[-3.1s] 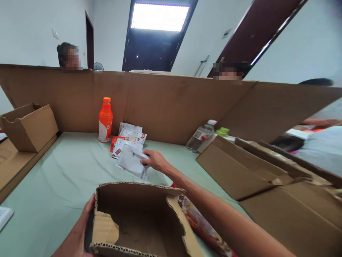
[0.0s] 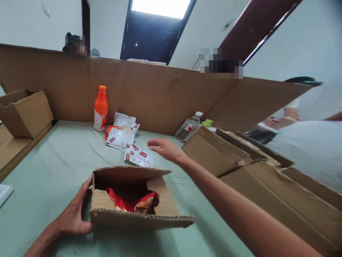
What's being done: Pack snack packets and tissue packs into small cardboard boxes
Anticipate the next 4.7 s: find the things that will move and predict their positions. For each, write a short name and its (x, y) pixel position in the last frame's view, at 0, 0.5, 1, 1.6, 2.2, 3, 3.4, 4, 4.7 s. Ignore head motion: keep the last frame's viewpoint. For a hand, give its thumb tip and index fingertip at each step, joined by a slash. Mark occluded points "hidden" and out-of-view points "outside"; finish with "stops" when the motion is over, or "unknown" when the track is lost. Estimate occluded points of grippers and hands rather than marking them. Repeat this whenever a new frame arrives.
white Super Meal packet: (138, 156) (145, 160) (133, 187) (125, 183) (128, 191) stops
white Super Meal packet: (120, 138) (120, 138) (120, 138) (120, 138) (120, 138) (122, 144) (134, 186) (126, 184) (125, 189)
right hand: (147, 146)/(145, 146) (149, 167)/(151, 164) (153, 187)/(155, 192) (136, 191)/(138, 194) (146, 137)/(142, 140) (129, 142)/(129, 144) (167, 180)/(150, 185) (147, 186)/(135, 189) (165, 179)/(152, 175)

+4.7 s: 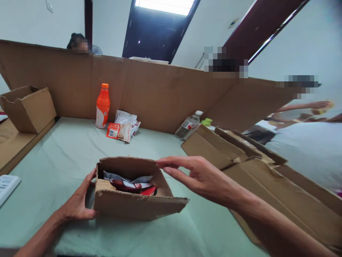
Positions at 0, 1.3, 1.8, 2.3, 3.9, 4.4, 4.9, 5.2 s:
small cardboard box with clear tape: (135, 191) (122, 188) (175, 160) (198, 154) (204, 153) stops
small cardboard box with torn flaps: (29, 109) (29, 109) (29, 109) (29, 109) (113, 169) (122, 171) stops
orange and beige snack packet: (119, 132) (119, 132) (119, 132) (119, 132) (119, 132) (119, 132) (121, 133) (153, 150)
left hand: (99, 212)/(95, 170) (96, 176)/(103, 168) (118, 176)/(112, 161) (105, 183)/(106, 171) (85, 193)/(73, 153) (96, 194)/(81, 157) (95, 196)/(82, 159) (94, 196)/(85, 159)
right hand: (162, 170)/(151, 167) (152, 221)/(133, 179) (190, 167)/(190, 153) (188, 158)/(184, 148) (134, 176)/(128, 172) (131, 139)/(132, 140) (127, 137)/(127, 138) (155, 159)/(157, 156)

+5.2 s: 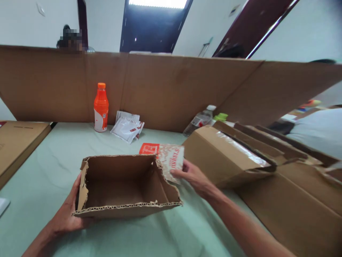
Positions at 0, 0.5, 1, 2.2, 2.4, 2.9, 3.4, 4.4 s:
small cardboard box with torn flaps: (126, 187) (133, 191) (130, 202) (133, 200) (135, 198) (146, 193) (132, 191) (131, 194)
orange and beige snack packet: (162, 156) (168, 165) (174, 201) (115, 207) (121, 202) (142, 188) (142, 188) (149, 212)
white Super Meal packet: (126, 129) (126, 129) (126, 129) (126, 129) (126, 129) (127, 128) (134, 136) (161, 164)
left hand: (93, 218)/(82, 171) (96, 225)/(88, 172) (97, 230)/(89, 171) (101, 248)/(99, 194) (119, 248)/(130, 212) (140, 235)/(140, 193) (138, 188)/(132, 191) (138, 180)/(129, 194)
right hand: (165, 166)/(166, 161) (176, 169)/(176, 168) (192, 174)/(169, 168) (142, 212)/(125, 212) (148, 202)/(133, 205) (130, 132)/(132, 133) unknown

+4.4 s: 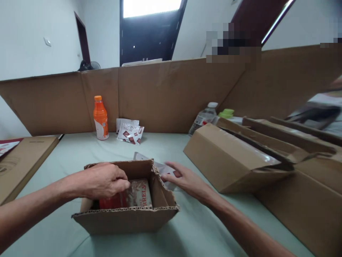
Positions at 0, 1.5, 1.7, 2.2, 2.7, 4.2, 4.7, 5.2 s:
small cardboard box with torn flaps: (126, 200) (124, 198) (124, 200) (126, 196) (130, 197) (133, 208) (131, 208) (130, 201)
white Super Meal packet: (158, 170) (157, 171) (157, 171) (161, 175) hidden (129, 206) (129, 207) (125, 213)
white Super Meal packet: (131, 133) (131, 133) (131, 133) (131, 133) (131, 133) (132, 135) (148, 155) (233, 112)
left hand: (126, 186)/(120, 199) (109, 221)/(114, 210) (108, 231)/(100, 235) (94, 229)/(112, 240) (95, 234)/(112, 232) (113, 222)/(120, 223) (113, 223)/(117, 227) (100, 235)/(114, 232)
right hand: (164, 172)/(165, 170) (134, 209)/(127, 217) (139, 216)/(137, 236) (152, 160)/(154, 161) unknown

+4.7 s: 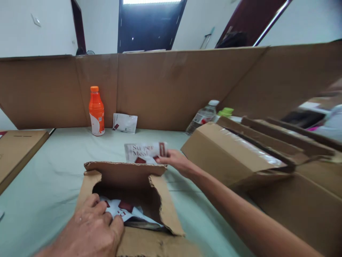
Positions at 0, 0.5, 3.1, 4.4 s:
small cardboard box with torn flaps: (128, 211) (128, 208) (128, 199) (128, 203)
white Super Meal packet: (127, 213) (123, 222) hidden hidden
white Super Meal packet: (125, 123) (125, 123) (109, 193) hidden
left hand: (109, 233)/(114, 236) (94, 251)/(110, 244) (103, 232)/(107, 237) (93, 195)/(94, 173)
right hand: (150, 157)/(151, 157) (267, 178)/(259, 193) (128, 189)/(121, 195) (165, 174)/(149, 167)

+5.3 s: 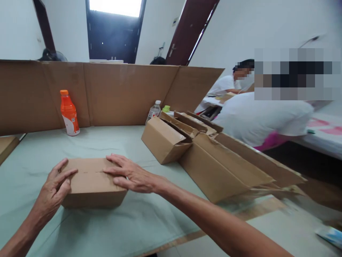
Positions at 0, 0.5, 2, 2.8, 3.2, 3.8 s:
small cardboard box with torn flaps: (95, 182) (104, 194) (206, 177) stops
left hand: (67, 177)/(76, 172) (76, 182)/(84, 178) (119, 198)/(121, 187) (124, 213)/(123, 196) (131, 227)/(126, 204) (126, 247)/(130, 224)
right hand: (112, 186)/(101, 173) (128, 219)/(111, 191) (147, 213)/(144, 197) (152, 228)/(149, 209) (166, 256)/(160, 233) (209, 178)/(213, 166)

